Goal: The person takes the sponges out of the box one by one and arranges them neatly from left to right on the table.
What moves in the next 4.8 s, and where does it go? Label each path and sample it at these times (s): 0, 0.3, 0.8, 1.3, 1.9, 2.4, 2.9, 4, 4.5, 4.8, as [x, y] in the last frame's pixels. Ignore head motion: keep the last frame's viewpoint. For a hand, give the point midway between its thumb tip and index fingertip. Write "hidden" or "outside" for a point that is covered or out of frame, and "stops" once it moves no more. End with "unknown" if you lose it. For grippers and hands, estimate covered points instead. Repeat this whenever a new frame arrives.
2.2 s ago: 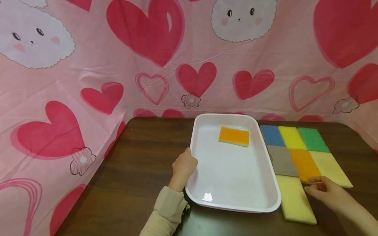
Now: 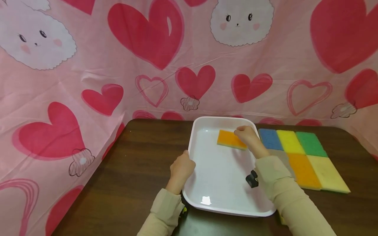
right hand: [238, 131] [239, 133] [240, 134] [241, 136] [240, 140] [237, 142] [237, 143] [235, 139] stops

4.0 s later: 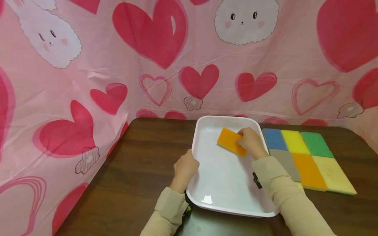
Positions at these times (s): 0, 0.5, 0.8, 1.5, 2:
orange-topped sponge: [232, 142] [234, 144] [234, 141] [237, 136] hidden

